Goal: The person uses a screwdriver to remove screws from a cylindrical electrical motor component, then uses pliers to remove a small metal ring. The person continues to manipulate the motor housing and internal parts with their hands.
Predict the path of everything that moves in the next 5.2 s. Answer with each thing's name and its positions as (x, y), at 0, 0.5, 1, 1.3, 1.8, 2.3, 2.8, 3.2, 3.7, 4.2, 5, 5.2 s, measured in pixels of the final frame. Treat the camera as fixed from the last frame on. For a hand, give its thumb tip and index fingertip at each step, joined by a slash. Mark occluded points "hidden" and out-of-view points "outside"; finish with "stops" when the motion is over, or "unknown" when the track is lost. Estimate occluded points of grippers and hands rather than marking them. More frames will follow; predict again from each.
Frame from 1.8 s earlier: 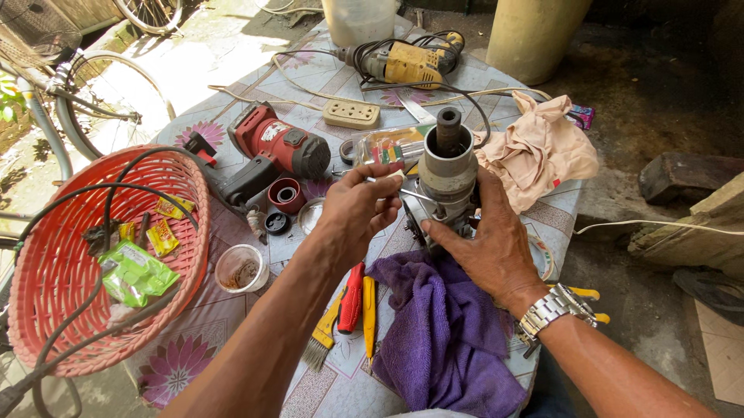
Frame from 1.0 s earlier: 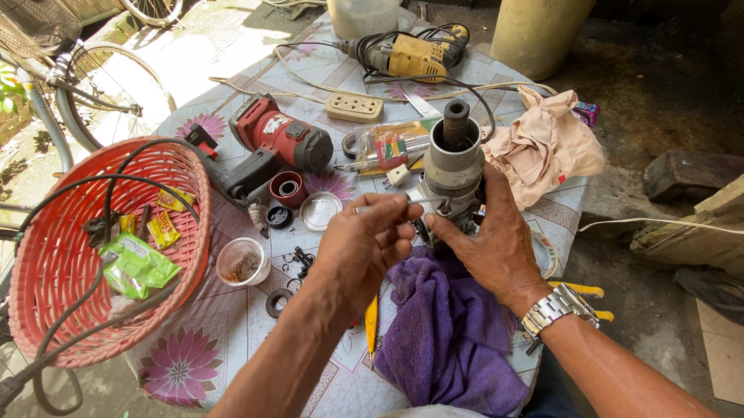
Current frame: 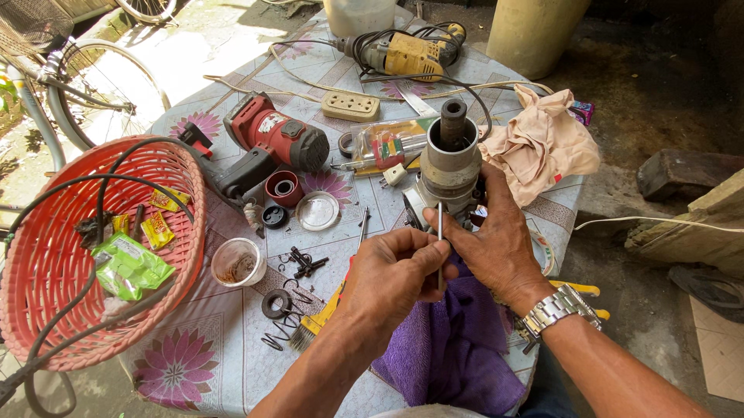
silver L-shaped hex key: (441, 239) (445, 242) (474, 247) (434, 238) (439, 257) (447, 250) (457, 252) (459, 249) (469, 247) (410, 219) (421, 182) (418, 190)
left hand: (445, 243)/(449, 257) (450, 246)/(453, 259) (478, 236)/(483, 254) (428, 246)/(432, 268) (442, 248)/(447, 264) (450, 242)/(457, 260) (461, 246)/(467, 262) (462, 244)/(472, 259) (469, 236)/(482, 254) (404, 219)/(400, 236) (411, 179)/(412, 172) (404, 189)/(405, 185)

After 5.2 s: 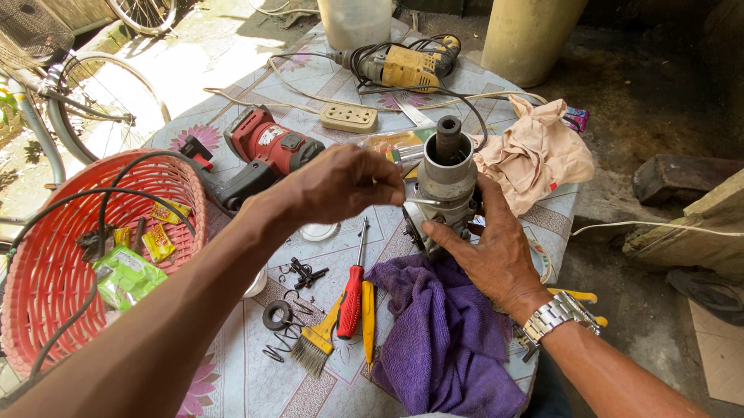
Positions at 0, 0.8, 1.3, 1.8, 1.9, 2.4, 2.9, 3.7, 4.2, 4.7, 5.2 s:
silver L-shaped hex key: (413, 201) (432, 243) (439, 243) (425, 233) (415, 227) (416, 197) (413, 207) (434, 243) (446, 259) (454, 253) (408, 215)
left hand: (400, 200)/(400, 196) (434, 247)/(435, 265) (440, 245)/(445, 266) (420, 237)/(424, 247) (404, 234)/(406, 244) (405, 191)/(403, 187) (396, 211)/(394, 215) (436, 248)/(436, 267) (443, 241)/(453, 264) (455, 241)/(466, 263) (398, 218)/(391, 227)

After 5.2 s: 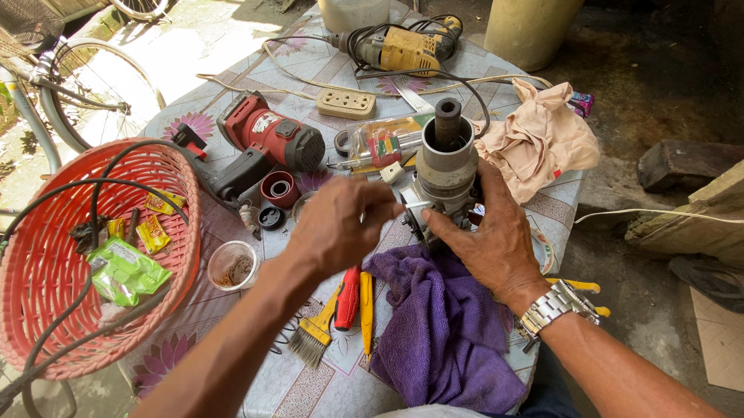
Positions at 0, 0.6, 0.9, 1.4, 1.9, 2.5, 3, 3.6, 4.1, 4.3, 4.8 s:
gray metal cylindrical gear housing: (445, 172) (444, 174) (445, 171) (444, 176) (443, 176) (445, 173) (444, 172) (477, 163) (477, 168) (472, 180) (469, 185)
silver L-shaped hex key: (406, 207) (404, 186) (401, 230) (427, 236) (451, 247) (425, 225) (409, 192) (363, 192) (407, 203) (419, 214) (425, 219)
left hand: (395, 209)/(389, 219) (397, 193)/(391, 192) (403, 236)/(394, 252) (432, 242)/(428, 264) (453, 234)/(460, 259) (423, 235)/(430, 238) (400, 188)/(397, 191) (367, 196)/(376, 205) (414, 210)/(417, 227) (424, 218)/(428, 233) (428, 223)/(433, 239)
right hand: (426, 218)/(463, 163) (424, 222)/(466, 155) (423, 221)/(465, 161) (424, 222)/(464, 164) (422, 225)/(464, 165) (419, 213)/(465, 155) (417, 209)/(470, 146) (456, 200)/(475, 144) (463, 214)/(459, 176) (463, 225)/(455, 185) (458, 226)/(453, 182)

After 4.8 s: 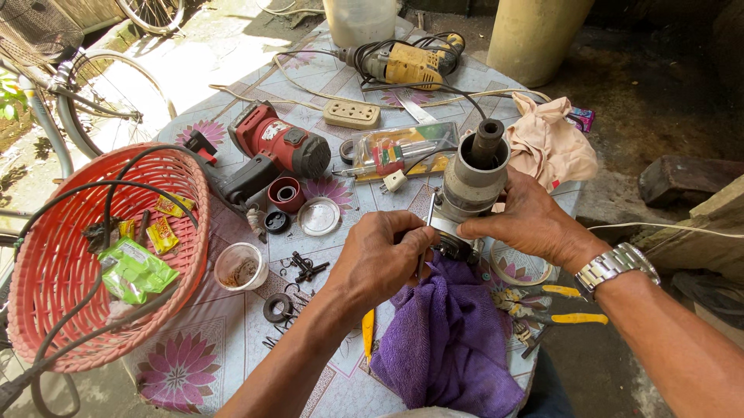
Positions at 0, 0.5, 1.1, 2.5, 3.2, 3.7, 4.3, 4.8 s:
silver L-shaped hex key: (428, 224) (431, 228) (432, 217) (449, 149) (415, 147) (420, 234) stops
left hand: (431, 228)/(436, 244) (436, 229)/(438, 247) (431, 224)/(437, 245) (466, 124)/(457, 147) (408, 144)/(411, 148) (426, 236)/(427, 244) (434, 238)/(436, 248) (432, 232)/(431, 246)

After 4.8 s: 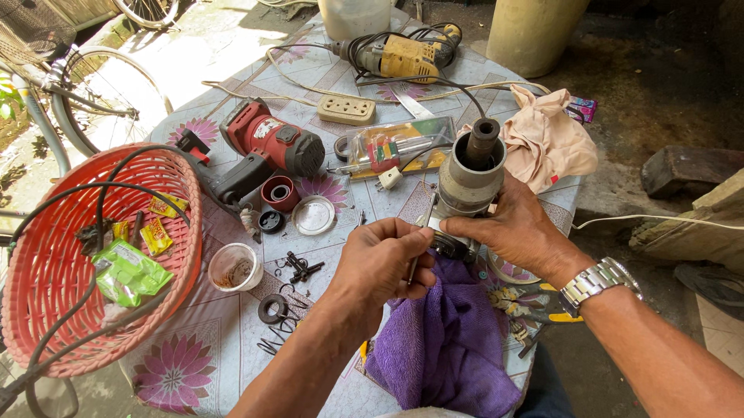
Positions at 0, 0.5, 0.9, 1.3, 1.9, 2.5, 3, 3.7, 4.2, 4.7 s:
silver L-shaped hex key: (422, 233) (395, 189) (412, 139) (431, 86) (421, 240) (426, 238) (444, 237) (459, 237) (451, 240) (465, 234)
left hand: (429, 229)/(428, 244) (375, 170)/(386, 178) (471, 118)/(458, 134) (430, 50)/(434, 72) (415, 257)/(424, 254) (429, 247)/(433, 255) (449, 240)/(456, 250) (464, 238)/(478, 244) (457, 244)/(467, 249) (472, 235)/(487, 243)

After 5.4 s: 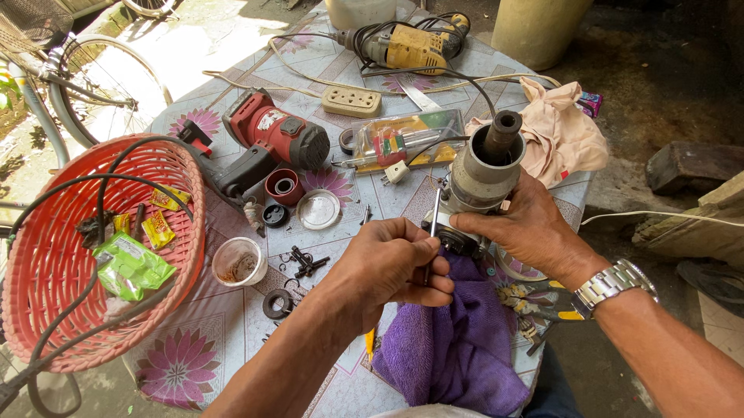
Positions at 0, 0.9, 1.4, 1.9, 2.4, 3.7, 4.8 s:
gray metal cylindrical gear housing: (481, 185) (479, 188) (479, 183) (480, 187) (481, 190) (497, 182) (457, 152)
silver L-shaped hex key: (432, 232) (425, 225) (431, 148) (458, 142) (426, 110) (500, 98) (476, 125)
left hand: (436, 236)/(437, 249) (421, 237)/(418, 249) (425, 112)/(428, 128) (468, 122)/(461, 145) (421, 84)/(429, 102) (477, 95)/(479, 94) (505, 137)/(458, 118)
right hand: (456, 226)/(462, 184) (455, 228)/(456, 191) (458, 223)/(462, 179) (459, 225)/(467, 167) (458, 226)/(468, 170) (528, 88)/(505, 97) (498, 130)/(495, 138)

